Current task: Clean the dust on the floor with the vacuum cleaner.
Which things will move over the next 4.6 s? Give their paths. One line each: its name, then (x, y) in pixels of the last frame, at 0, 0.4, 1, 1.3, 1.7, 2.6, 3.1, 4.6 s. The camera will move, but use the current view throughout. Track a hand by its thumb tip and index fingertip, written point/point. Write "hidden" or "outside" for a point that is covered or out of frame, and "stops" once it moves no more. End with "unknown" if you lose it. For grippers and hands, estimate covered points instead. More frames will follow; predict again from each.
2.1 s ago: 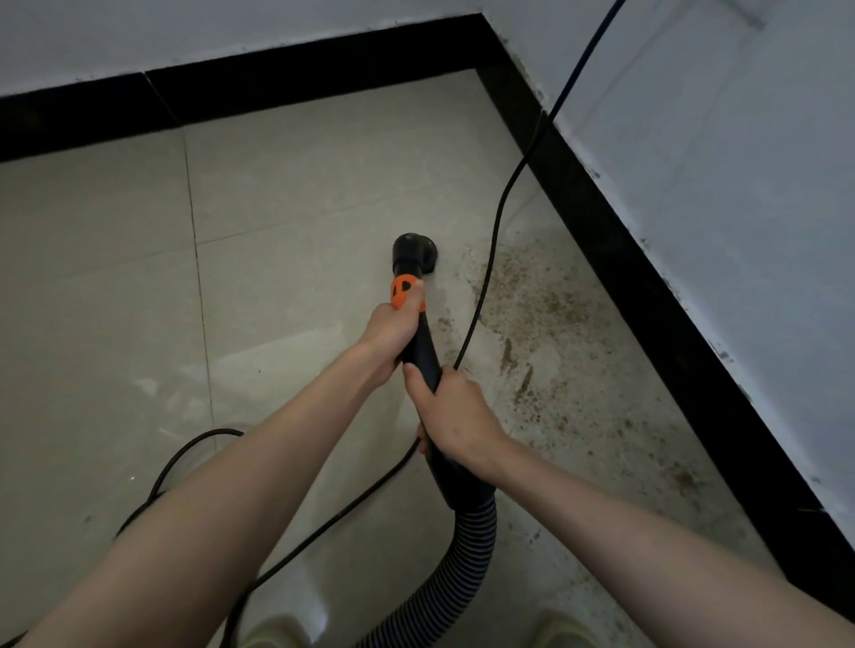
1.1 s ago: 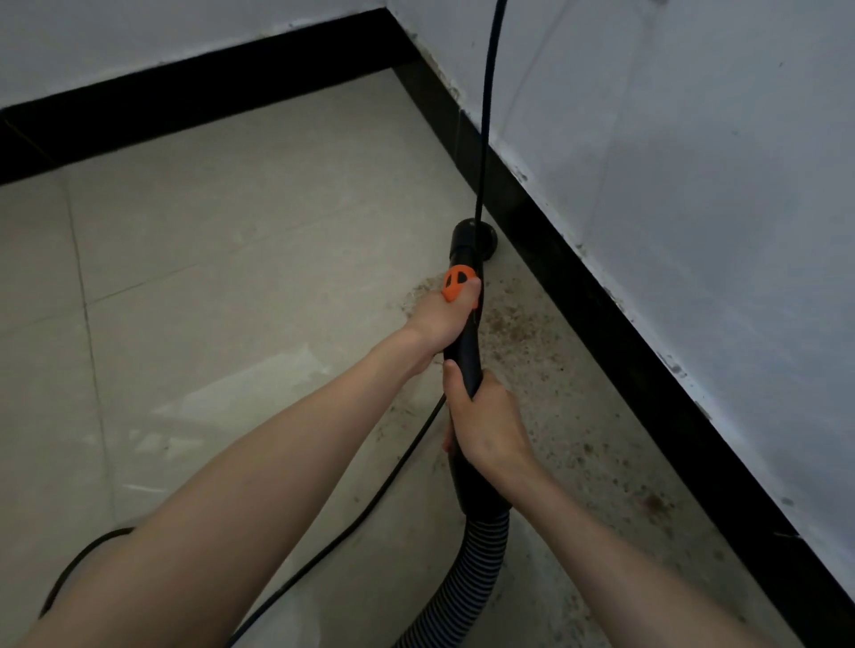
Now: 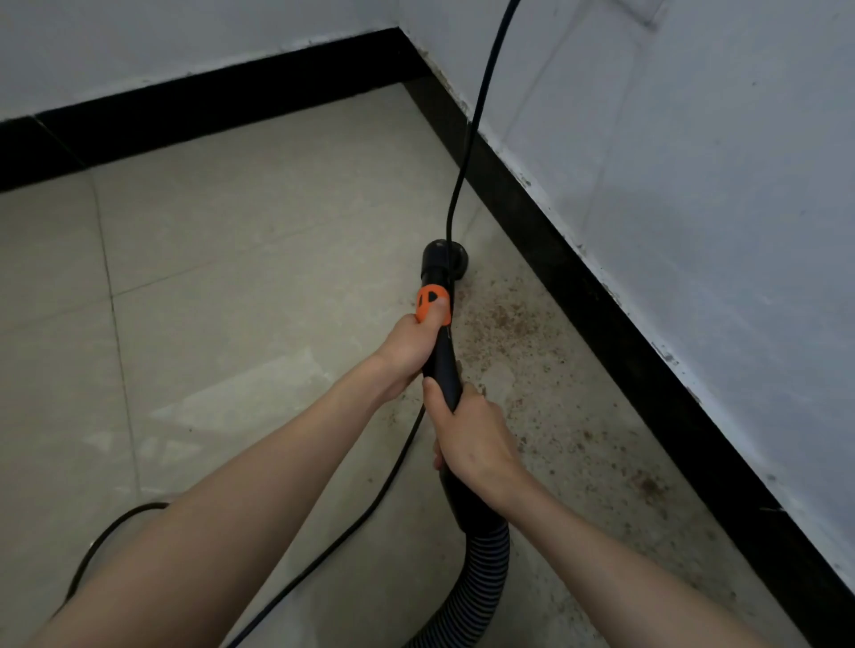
black and orange vacuum wand with ribbed hose: (444, 366) (495, 365) (457, 357) (424, 388) (442, 395) (513, 393) (453, 390) (525, 423)
left hand: (445, 297)/(450, 329) (507, 292)/(508, 331) (457, 284)/(459, 318) (412, 314)/(423, 348) (433, 321)/(443, 353) (525, 323)/(529, 362) (446, 317)/(449, 348) (532, 348)/(533, 385)
right hand: (424, 374)/(438, 407) (474, 368)/(479, 403) (441, 364)/(442, 409) (408, 403)/(424, 438) (425, 409)/(442, 441) (493, 399)/(500, 433) (434, 403)/(445, 443) (504, 435)/(510, 475)

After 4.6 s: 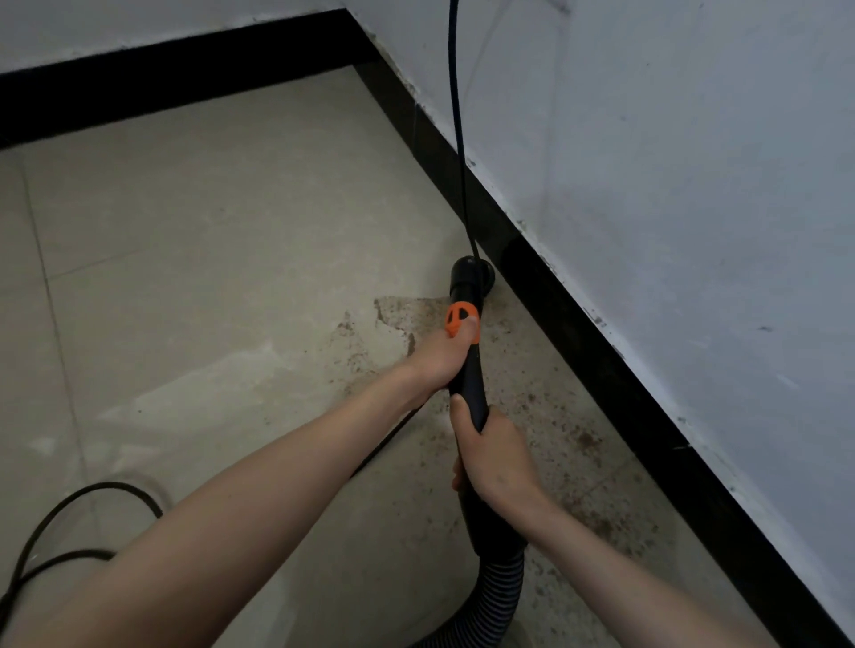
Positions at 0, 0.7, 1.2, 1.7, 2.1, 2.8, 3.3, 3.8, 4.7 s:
black and orange vacuum wand with ribbed hose: (470, 383) (451, 354) (379, 341) (461, 364) (539, 359) (413, 367) (384, 400) (339, 460) (437, 399)
black power cord: (385, 442) (385, 442) (385, 442) (352, 422) (342, 418) (66, 408) (4, 448) (1, 460) (51, 463)
left hand: (475, 314)/(478, 349) (362, 350)/(371, 353) (393, 405)/(386, 415) (390, 410)/(367, 399) (376, 401)/(372, 399) (189, 373)/(192, 367) (165, 385)/(165, 382) (157, 392)/(160, 387) (181, 398)/(184, 392)
right hand: (449, 393)/(457, 431) (442, 374)/(446, 415) (375, 380)/(382, 386) (465, 389)/(451, 392) (533, 350)/(513, 400) (401, 360)/(411, 397) (373, 395)/(393, 433) (320, 458)/(352, 489) (424, 396)/(438, 433)

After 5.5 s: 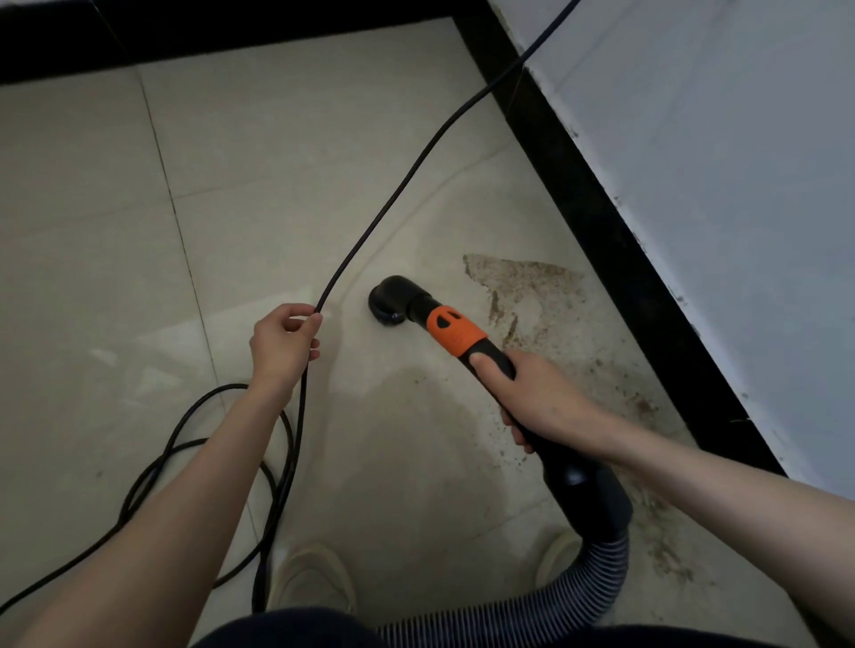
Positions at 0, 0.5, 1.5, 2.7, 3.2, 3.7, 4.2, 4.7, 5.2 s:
black and orange vacuum wand with ribbed hose: (486, 357) (498, 287) (544, 337) (619, 306) (655, 324) (612, 326) (637, 339) (637, 367) (579, 364)
black power cord: (318, 307) (315, 326) (364, 287) (403, 271) (417, 275) (430, 276) (441, 280) (454, 281) (442, 280)
left hand: (315, 314)/(315, 310) (309, 334)/(310, 331) (355, 293)/(358, 293) (394, 277)/(397, 277) (405, 280)/(410, 278) (417, 282)/(422, 283) (428, 283)/(434, 286) (444, 285)/(447, 287) (430, 282)/(434, 285)
right hand: (471, 355)/(486, 382) (483, 285)/(488, 316) (528, 333)/(528, 361) (600, 295)/(593, 334) (641, 315)/(628, 350) (595, 319)/(593, 359) (625, 332)/(614, 366) (624, 358)/(614, 399) (565, 355)/(561, 396)

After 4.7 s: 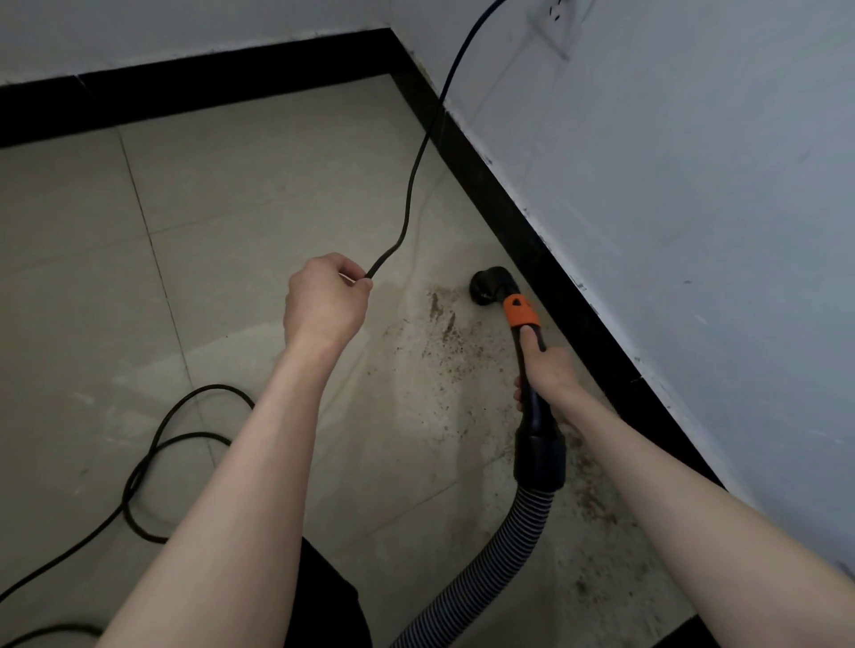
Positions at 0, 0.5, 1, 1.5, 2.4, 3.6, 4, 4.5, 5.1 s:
black and orange vacuum wand with ribbed hose: (533, 337) (487, 337) (481, 356) (491, 360) (566, 338) (439, 369) (436, 415) (423, 458) (480, 453)
black power cord: (370, 273) (360, 272) (344, 273) (346, 269) (355, 276) (359, 276) (346, 281) (348, 284) (365, 286)
left hand: (363, 276)/(365, 277) (352, 275)/(355, 276) (341, 277)/(342, 277) (342, 274)/(344, 274) (346, 278)/(350, 281) (354, 276)/(355, 277) (343, 281)/(345, 282) (344, 287)/(346, 288) (359, 289)/(361, 290)
right hand: (523, 331)/(519, 365) (475, 331)/(475, 365) (467, 352)/(468, 380) (478, 355)/(475, 388) (554, 331)/(559, 358) (427, 364)/(431, 396) (422, 411)/(433, 446) (404, 457)/(422, 487) (464, 448)/(477, 482)

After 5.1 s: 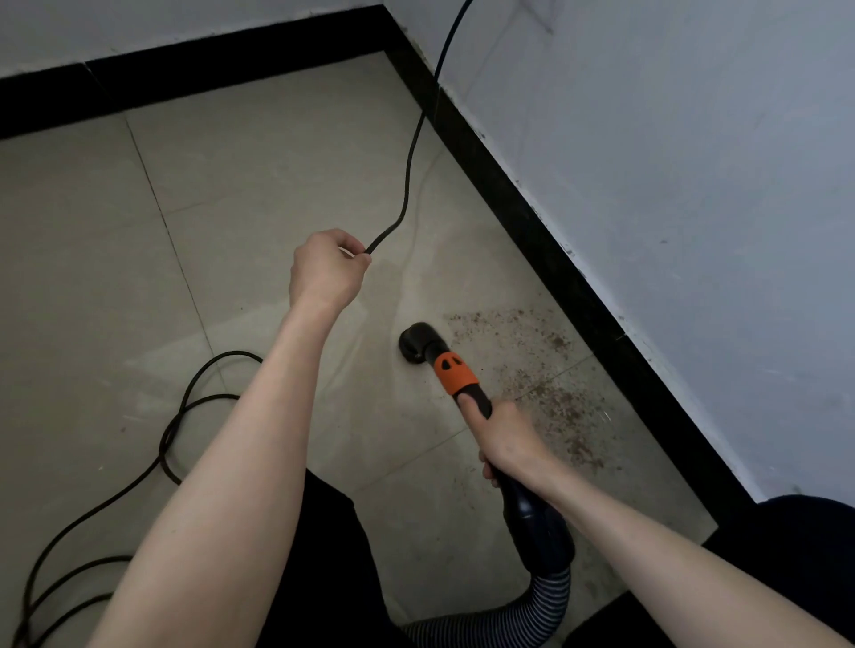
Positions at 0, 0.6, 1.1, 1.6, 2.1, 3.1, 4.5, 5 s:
black and orange vacuum wand with ribbed hose: (476, 398) (483, 421) (415, 367) (443, 438) (471, 447) (514, 496) (525, 517) (489, 471)
black power cord: (370, 249) (382, 250) (319, 296) (303, 354) (315, 368) (284, 433) stops
left hand: (364, 254)/(366, 255) (376, 253)/(379, 253) (307, 295)/(308, 294) (307, 364)/(306, 352) (324, 373)/(318, 369) (438, 475)/(457, 482) (503, 449)/(502, 456) (466, 397)/(468, 418)
right hand: (462, 394)/(474, 423) (467, 418)/(479, 449) (399, 367)/(415, 389) (426, 440)/(446, 458) (456, 451)/(471, 471) (498, 494)/(509, 516) (534, 569)/(548, 581) (486, 497)/(495, 511)

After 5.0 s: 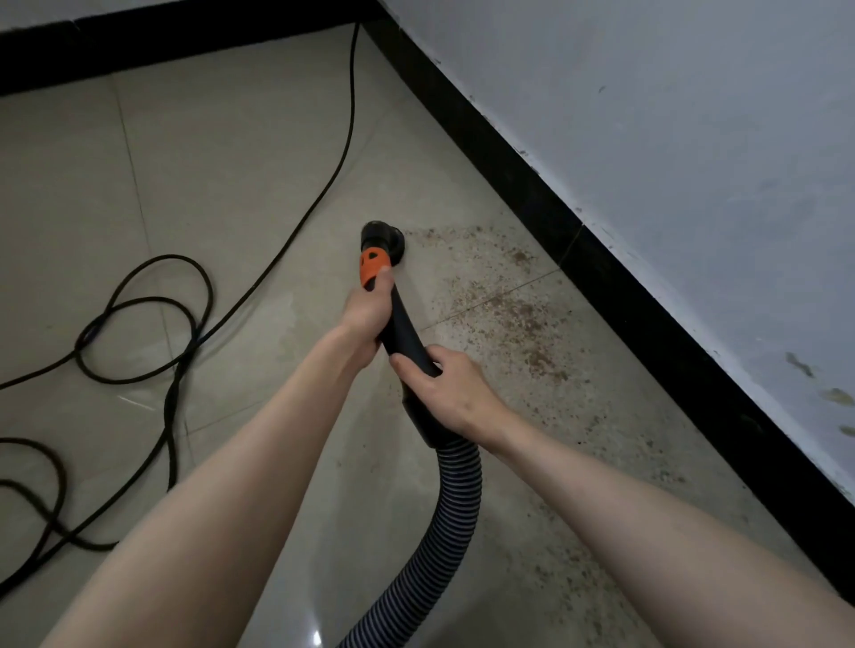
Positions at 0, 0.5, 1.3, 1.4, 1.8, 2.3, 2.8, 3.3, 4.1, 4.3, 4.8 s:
black and orange vacuum wand with ribbed hose: (406, 341) (405, 328) (446, 327) (451, 320) (477, 332) (489, 276) (516, 307) (540, 346) (479, 311) (482, 314) (515, 351)
left hand: (385, 266)/(391, 293) (397, 252)/(397, 282) (423, 256)/(426, 284) (429, 249)/(429, 276) (461, 257)/(461, 288) (489, 212)/(476, 235) (519, 241)/(504, 269) (544, 273)/(525, 301) (471, 240)/(464, 267) (477, 246)/(466, 271) (516, 278)/(504, 306)
right hand: (390, 353)/(406, 375) (388, 336)/(403, 355) (434, 335)/(454, 354) (440, 327)/(458, 347) (467, 339)/(483, 362) (483, 278)/(488, 300) (515, 308)/(518, 331) (537, 349)/(545, 369) (474, 312)/(489, 343) (475, 317)/(488, 350) (512, 356)/(517, 386)

